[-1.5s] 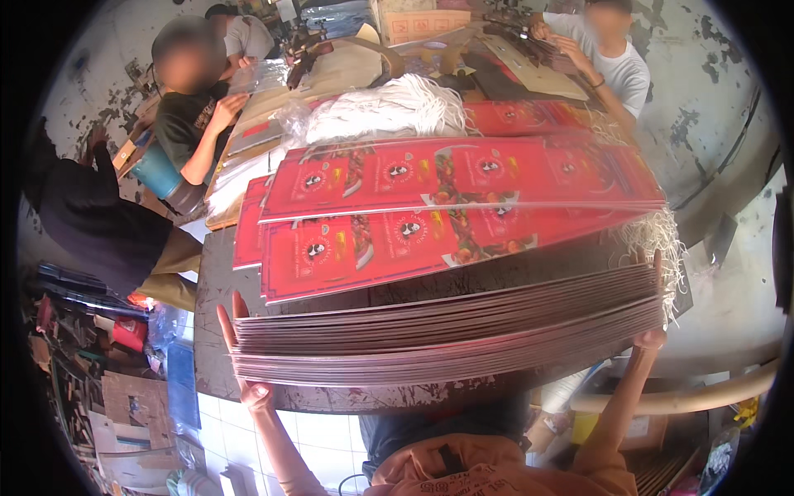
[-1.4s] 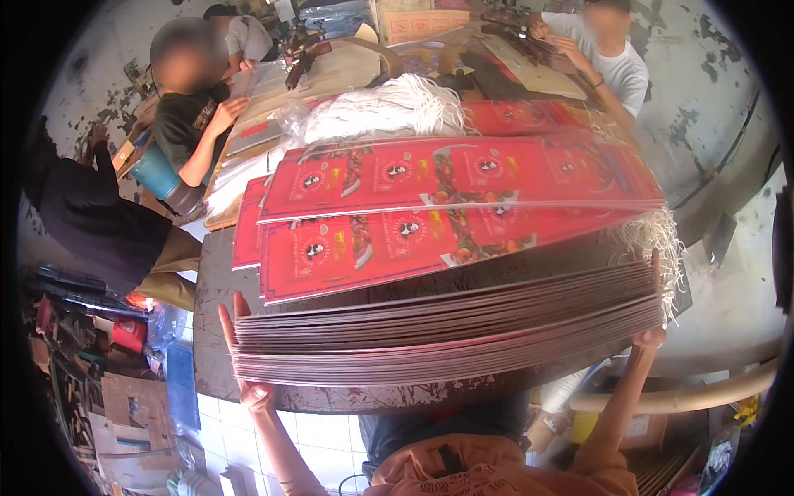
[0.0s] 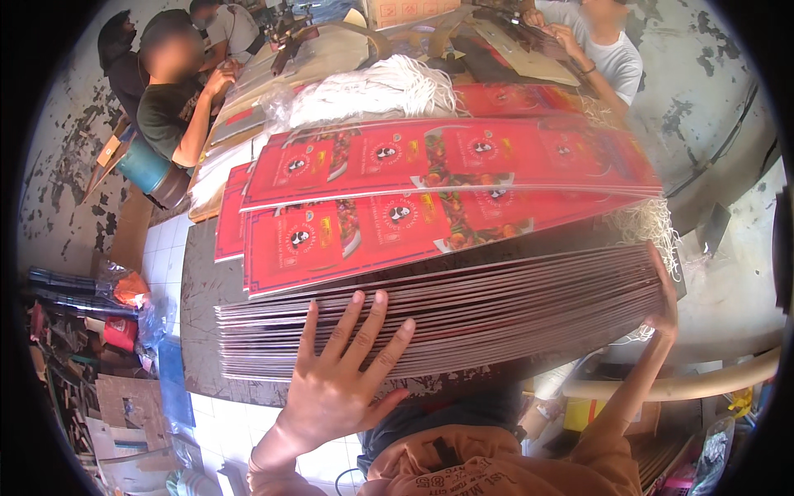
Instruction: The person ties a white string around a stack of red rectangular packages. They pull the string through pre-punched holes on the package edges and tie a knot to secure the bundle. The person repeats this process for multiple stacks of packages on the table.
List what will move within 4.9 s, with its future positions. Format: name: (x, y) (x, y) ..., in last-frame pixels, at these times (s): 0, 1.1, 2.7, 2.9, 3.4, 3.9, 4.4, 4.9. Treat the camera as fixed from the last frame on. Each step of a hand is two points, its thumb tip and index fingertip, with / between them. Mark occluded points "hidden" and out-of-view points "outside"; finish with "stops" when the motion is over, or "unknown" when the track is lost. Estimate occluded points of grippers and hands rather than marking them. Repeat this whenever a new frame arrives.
stack of long red packages: (453, 315) (458, 319) (449, 336) (448, 337) (449, 325) (449, 310) (521, 188) (304, 460)
left hand: (407, 397)/(408, 329) (403, 387)/(407, 324) (398, 388)/(397, 301) (396, 391)/(392, 301) (381, 376)/(399, 290) (385, 365)/(382, 300) (350, 393)/(211, 331) (591, 373)/(518, 308)
right hand: (649, 320)/(650, 245) (627, 293)/(630, 256) (657, 256)/(633, 260) (686, 273)/(627, 258) (621, 329)/(643, 243) (608, 315)/(622, 276) unknown

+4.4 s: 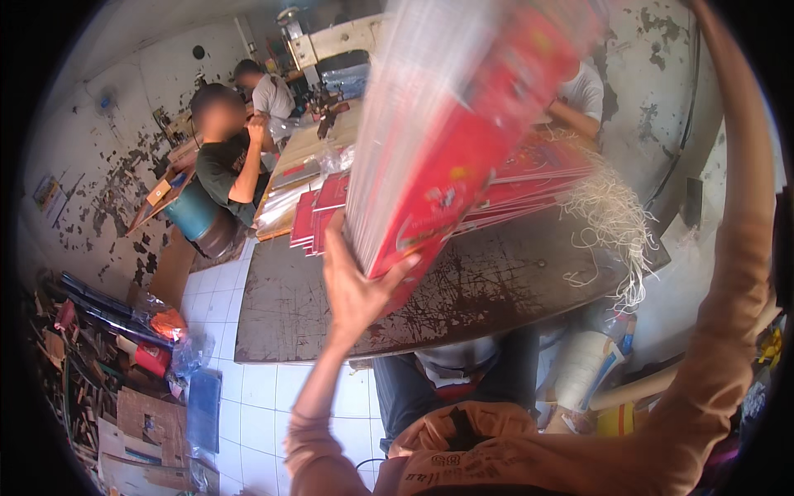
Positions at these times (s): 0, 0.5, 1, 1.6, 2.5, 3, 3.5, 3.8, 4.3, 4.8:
stack of long red packages: (453, 118) (387, 253) (508, 254) (500, 261) (534, 315) (551, 261) (542, 278) (544, 282) (536, 277) (537, 265)
left hand: (415, 257)/(346, 213) (558, 246)/(514, 227) (571, 268)/(554, 242) (549, 280)/(555, 254) (307, 298)/(326, 277) (369, 269)/(381, 256) (358, 272)/(368, 257) (364, 297)/(368, 282) (379, 294)/(376, 280) (388, 291)/(382, 275)
right hand: (573, 92)/(560, 24) (230, 281)/(235, 247) (370, 282)/(365, 289) (378, 294)/(370, 299) (680, 328)/(680, 324) (646, 254)/(659, 259) (661, 279)/(680, 268) (686, 266)/(688, 265) (658, 228)/(651, 236) (661, 271)/(664, 270)

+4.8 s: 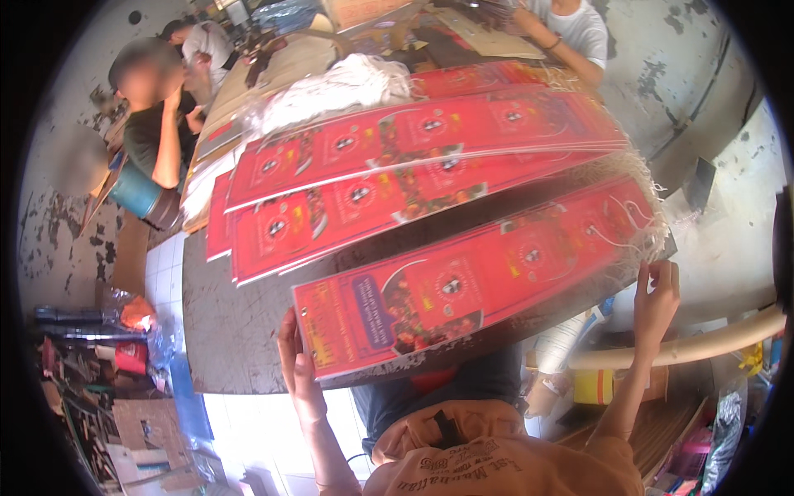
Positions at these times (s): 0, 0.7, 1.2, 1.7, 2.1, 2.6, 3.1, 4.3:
stack of long red packages: (496, 275) (455, 290) (431, 304) (429, 302) (433, 304) (449, 296) (446, 305) (435, 304)
white string: (639, 242) (606, 233) (407, 311) (372, 332) (365, 328) (363, 371) (388, 364) (405, 342)
left hand: (302, 359)/(293, 313) (321, 351)/(315, 359) (303, 387)/(314, 371) (329, 388)/(330, 374) (326, 387)/(328, 373) (290, 376)/(292, 373) (276, 370)/(276, 373) (289, 356)/(298, 355)
right hand: (647, 266)/(650, 265) (620, 239)/(620, 232) (378, 359)/(350, 345) (344, 384)/(317, 366) (335, 387)/(312, 372) (394, 377)/(409, 361) (550, 285)/(541, 312) (531, 254)/(529, 288)

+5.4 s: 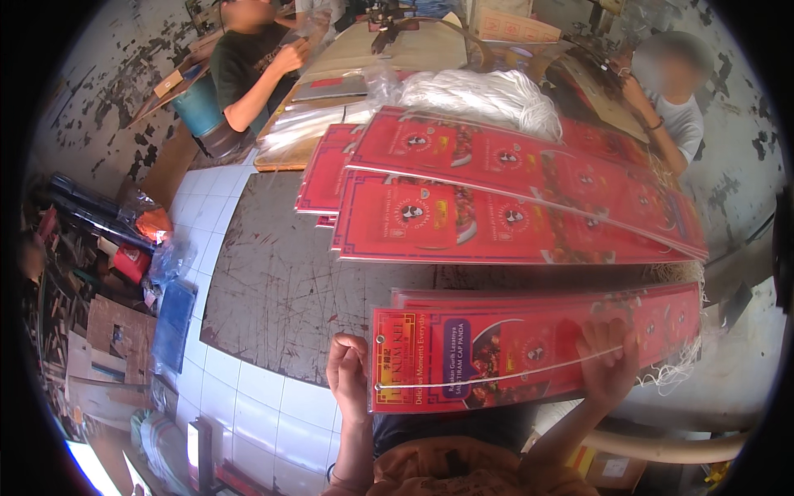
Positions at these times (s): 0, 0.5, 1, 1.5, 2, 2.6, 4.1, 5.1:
white string: (496, 377) (496, 379) (497, 378) (499, 375) (459, 385) (443, 385) (405, 399) (385, 340)
left hand: (350, 347)/(360, 349) (350, 347)/(361, 349) (350, 347)/(362, 349) (350, 349)/(357, 349) (373, 359)/(358, 315) (385, 411)/(350, 368) (378, 325)/(382, 310) (282, 345)/(289, 346)
right hand: (635, 329)/(619, 356) (637, 329)/(620, 357) (641, 328)/(624, 354) (642, 318)/(628, 334) (528, 353)/(530, 335) (511, 356)/(501, 345) (418, 330)/(417, 309) (444, 317)/(439, 306)

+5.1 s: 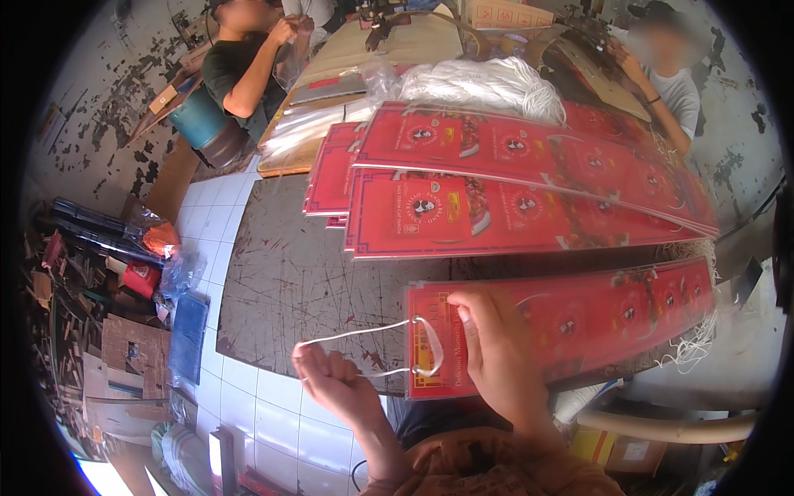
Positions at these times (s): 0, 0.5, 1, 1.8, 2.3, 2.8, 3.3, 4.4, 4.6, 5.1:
white string: (403, 337) (421, 359) (418, 360) (419, 370) (419, 375) (401, 374) (400, 385) (406, 370) (409, 364) (416, 364)
left hand: (300, 350)/(308, 351) (401, 405)/(398, 398) (453, 397)/(457, 383) (412, 490)/(367, 380) outside/(408, 392) outside/(430, 412) (365, 432)/(428, 422) (409, 419)/(411, 405) (420, 426)/(414, 405) (419, 418)/(404, 409)
right hand: (463, 310)/(457, 299) (487, 356)/(489, 340) (478, 382)/(485, 365) (439, 418)/(454, 406) (449, 422)/(454, 412) (442, 421)/(447, 410) (416, 455)/(405, 464) (415, 434)/(408, 418) (414, 435)/(407, 420) (414, 424)/(412, 410)

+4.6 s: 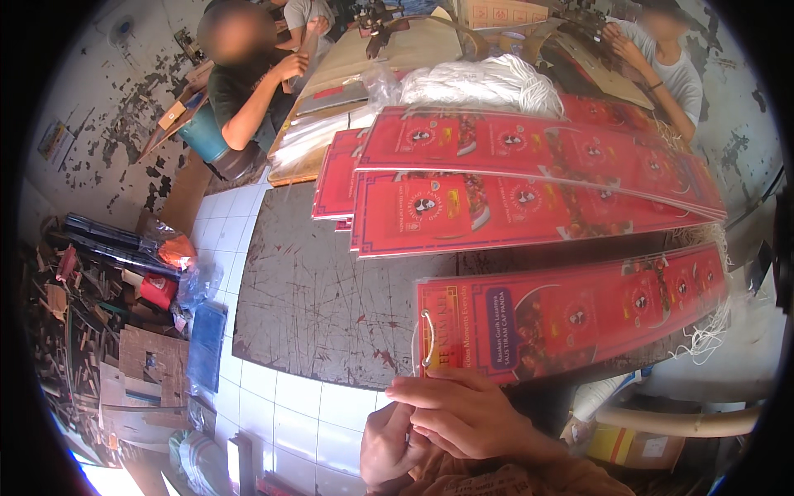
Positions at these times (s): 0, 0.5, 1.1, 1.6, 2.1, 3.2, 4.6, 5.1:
white string: (417, 360) (423, 360) (423, 358) (425, 358) (425, 357) (424, 361) (449, 368) (449, 368)
left hand: (428, 421)/(423, 402) (427, 413)/(412, 405) (430, 405)/(414, 403) (441, 397)/(429, 401) (429, 392)/(408, 386) (418, 390)/(406, 391) (390, 398)/(370, 371) (428, 259)/(467, 157)
right hand: (421, 430)/(414, 415) (422, 419)/(419, 404) (424, 412)/(426, 395) (436, 406)/(437, 389) (435, 406)/(436, 388) (437, 395)/(433, 378) (508, 392)/(506, 372) (643, 258)/(630, 143)

